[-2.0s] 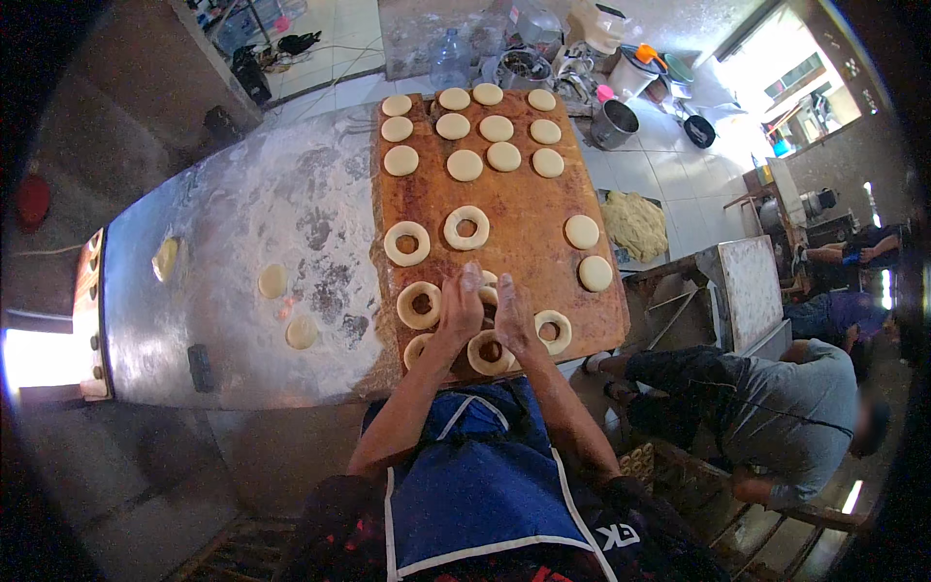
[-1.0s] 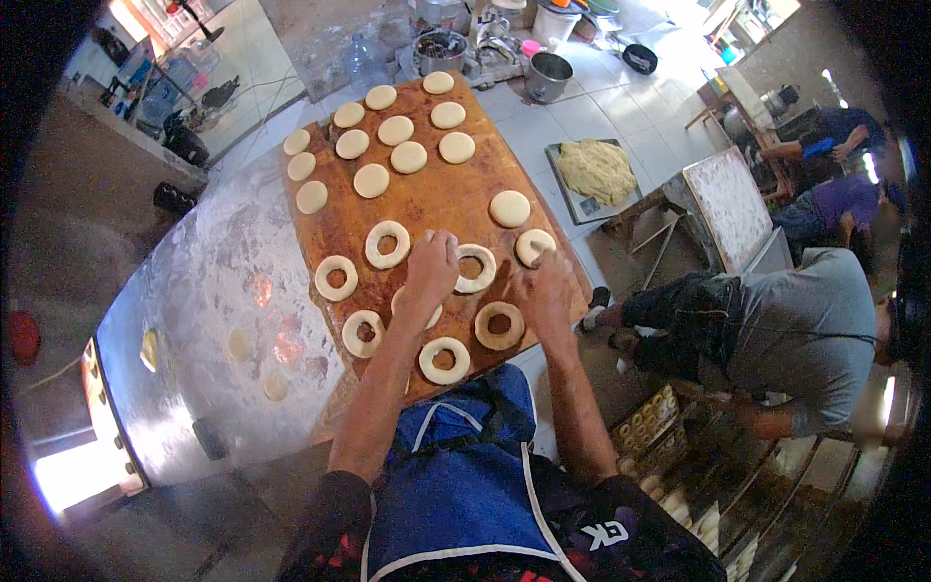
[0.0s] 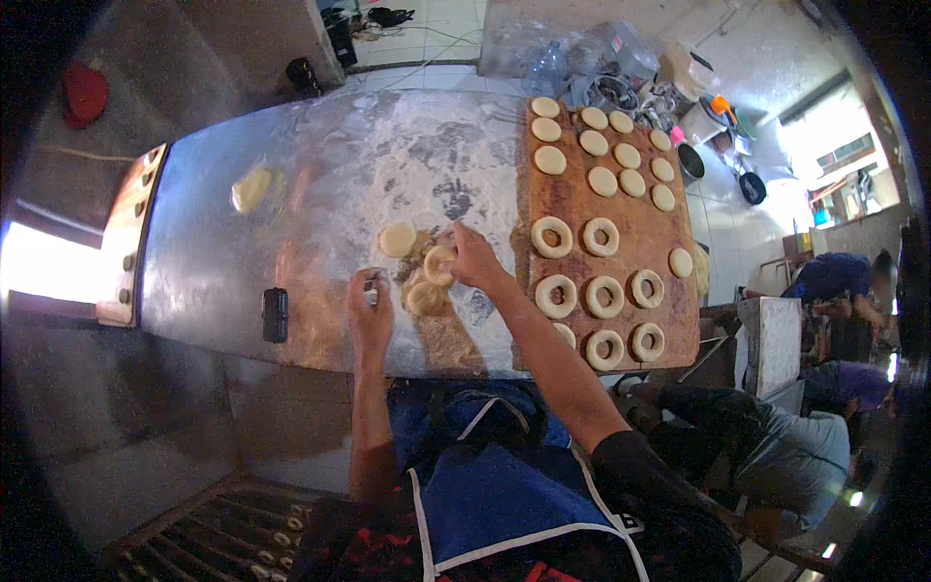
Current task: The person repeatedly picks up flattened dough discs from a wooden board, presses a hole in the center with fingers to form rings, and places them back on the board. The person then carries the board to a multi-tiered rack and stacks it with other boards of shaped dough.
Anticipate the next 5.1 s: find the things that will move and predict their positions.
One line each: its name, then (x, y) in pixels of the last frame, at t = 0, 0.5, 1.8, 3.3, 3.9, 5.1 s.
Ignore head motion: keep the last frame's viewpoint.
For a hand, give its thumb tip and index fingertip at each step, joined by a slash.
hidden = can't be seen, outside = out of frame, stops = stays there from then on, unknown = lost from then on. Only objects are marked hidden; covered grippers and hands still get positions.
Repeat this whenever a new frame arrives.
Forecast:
round dough piece: (439, 265) (450, 274) (544, 256) (637, 245) (656, 290) (656, 290)
round dough piece: (681, 262) (681, 262) (681, 262) (678, 251) (537, 229) (445, 275)
left hand: (382, 278)/(377, 273) (440, 284)/(435, 274) (524, 223)/(532, 226) (633, 234)/(626, 220) (436, 269)/(432, 268) (441, 266)/(438, 251)
right hand: (438, 263)/(446, 240) (449, 287)/(457, 265) (567, 283)/(570, 272) (669, 261)/(675, 244) (536, 240)/(543, 226) (450, 283)/(455, 247)

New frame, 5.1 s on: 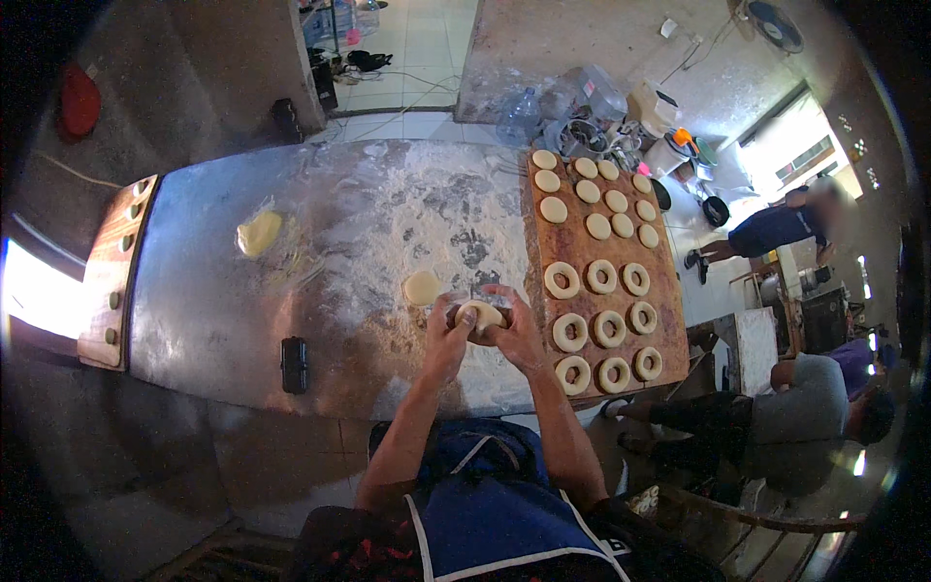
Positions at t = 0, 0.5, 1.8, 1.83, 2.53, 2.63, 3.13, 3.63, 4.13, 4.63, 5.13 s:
round dough piece: (479, 320) (507, 319) (631, 340) (631, 343) (675, 362) (666, 362) (678, 361) stops
round dough piece: (443, 341) (443, 341) (443, 341) (443, 341) (443, 341) (443, 341) (443, 341) (432, 345) (457, 332) (474, 328) (509, 324)
left hand: (472, 312)/(465, 298) (480, 294)/(479, 291) (632, 313)/(634, 324) (630, 317)/(631, 328) (678, 335)/(669, 335) (671, 342)/(667, 336) (643, 350)/(644, 334) (428, 340)/(416, 320) (450, 334)/(443, 326) (467, 336)/(459, 325) (492, 319)/(484, 307)
right hand: (483, 327)/(483, 293) (543, 286)/(512, 296) (633, 342)/(632, 334) (634, 347)/(630, 340) (679, 373)/(690, 371) (674, 380)/(689, 376) (766, 334)/(773, 315) (784, 310)/(787, 291) (461, 345)/(463, 329) (480, 331)/(492, 321) (504, 337)/(513, 305)

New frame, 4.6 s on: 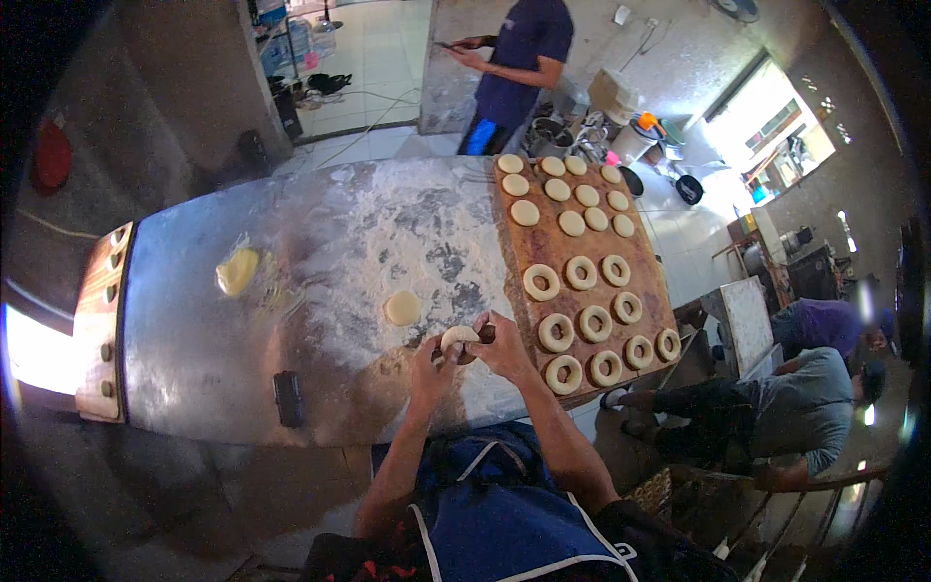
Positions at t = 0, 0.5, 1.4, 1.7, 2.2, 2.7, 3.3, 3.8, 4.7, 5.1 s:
round dough piece: (460, 340) (494, 333) (575, 316) (606, 311) (639, 313) (662, 322) (650, 309) (658, 306) stops
round dough piece: (403, 307) (403, 307) (403, 307) (403, 307) (403, 307) (403, 307) (403, 307) (399, 320) (449, 324) (461, 342)
left hand: (454, 349)/(445, 340) (476, 330)/(467, 320) (545, 287)/(556, 299) (591, 291)/(591, 298) (625, 280)/(626, 298) (652, 294)/(647, 310) (647, 299)/(642, 293) (445, 294)/(432, 286) (450, 335)/(439, 322) (455, 351)/(437, 321)
right hand: (466, 343)/(477, 332) (490, 346)/(495, 314) (599, 292)/(587, 318) (621, 295)/(603, 311) (654, 301)/(632, 311) (678, 308)/(656, 316) (655, 327)/(663, 317) (674, 333)/(673, 326) (459, 332)/(456, 311) (471, 323)/(455, 303)

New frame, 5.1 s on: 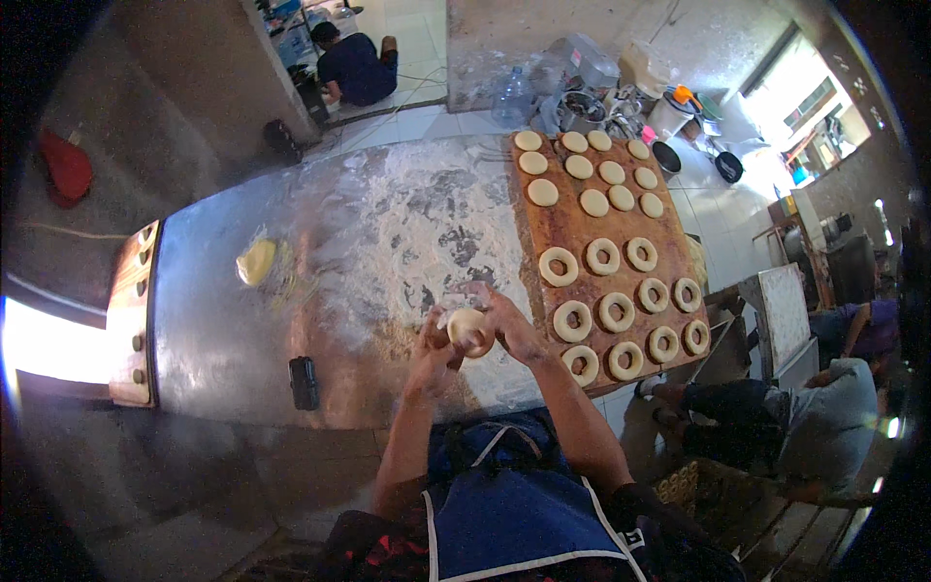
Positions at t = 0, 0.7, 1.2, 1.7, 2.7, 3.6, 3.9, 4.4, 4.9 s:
round dough piece: (468, 330) (519, 303) (616, 279) (674, 264) (677, 255) stops
round dough piece: (650, 204) (650, 204) (650, 204) (650, 204) (650, 204) (452, 299) (459, 307) (468, 316) (519, 287)
round dough piece: (594, 202) (594, 202) (594, 202) (594, 202) (590, 203) (422, 323) stops
left hand: (462, 340)/(446, 308) (480, 274)/(498, 282) (608, 252)/(605, 264) (657, 234)/(660, 247) (611, 199)/(597, 191) (425, 323)/(404, 309) (460, 309)/(450, 302) (463, 319)/(446, 293) (478, 265)/(480, 251)
right hand: (475, 312)/(461, 290) (543, 274)/(528, 296) (630, 268)/(618, 274) (693, 253)/(678, 269) (648, 208)/(649, 204) (459, 295)/(461, 277) (468, 311)/(470, 291) (473, 316)/(462, 291) (500, 284)/(495, 290)

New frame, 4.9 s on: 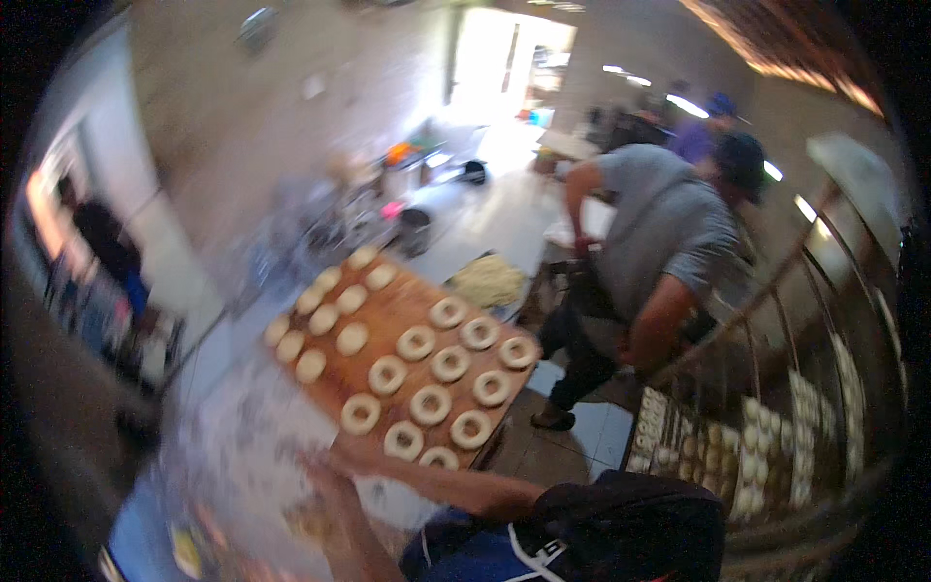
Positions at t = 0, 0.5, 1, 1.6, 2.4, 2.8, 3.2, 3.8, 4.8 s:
round dough piece: (344, 453) (357, 407) (382, 382) (409, 355) (415, 293) stops
round dough piece: (352, 339) (352, 339) (352, 339) (352, 339) (352, 339) (351, 354) (305, 428) (294, 472) (338, 450)
round dough piece: (310, 365) (310, 365) (310, 365) (310, 365) (310, 365) (314, 369) (280, 475) (281, 509) (281, 509)
left hand: (314, 455)/(310, 441) (347, 370)/(347, 365) (375, 351)/(379, 349) (368, 359)/(375, 356) (399, 294)/(389, 295) (318, 367)/(300, 362) (287, 475)/(275, 472) (294, 481)/(286, 478) (297, 450)/(307, 445)
right hand: (335, 459)/(336, 465) (394, 399)/(392, 404) (408, 392)/(406, 396) (417, 354)/(416, 357) (417, 297)/(417, 285) (357, 353)/(353, 342) (313, 432)/(297, 421) (301, 473)/(293, 456) (323, 426)/(318, 425)

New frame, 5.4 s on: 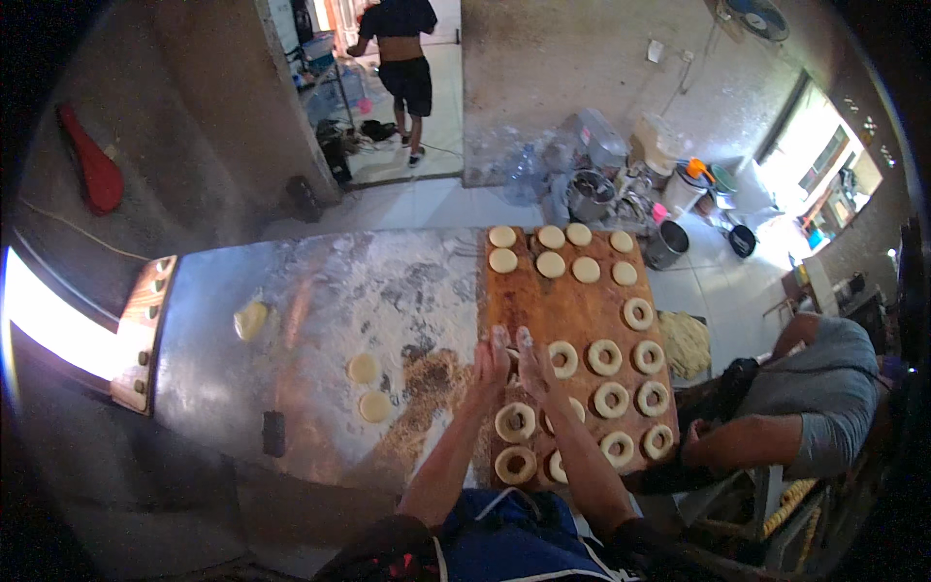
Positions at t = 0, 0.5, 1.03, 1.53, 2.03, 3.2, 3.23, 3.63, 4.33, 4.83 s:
round dough piece: (512, 356) (548, 342) (590, 340) (595, 313) stops
round dough piece: (364, 370) (364, 370) (364, 370) (364, 370) (364, 370) (410, 398) (412, 404) (449, 387) (503, 377) (537, 356)
left hand: (486, 330)/(499, 337) (524, 319)/(532, 321) (568, 319)/(568, 316) (586, 306)/(579, 296) (407, 349)/(395, 337) (401, 409)/(397, 378) (404, 414)/(402, 381) (432, 364)/(433, 362) (471, 346)/(493, 354) (520, 320)/(528, 332)
right hand: (535, 329)/(521, 343) (562, 328)/(551, 353) (585, 335)/(580, 343) (616, 344)/(631, 324) (619, 381)/(622, 371) (405, 405)/(405, 379) (408, 401)/(409, 376) (458, 362)/(443, 386) (524, 357)/(511, 381) (558, 339)/(549, 363)

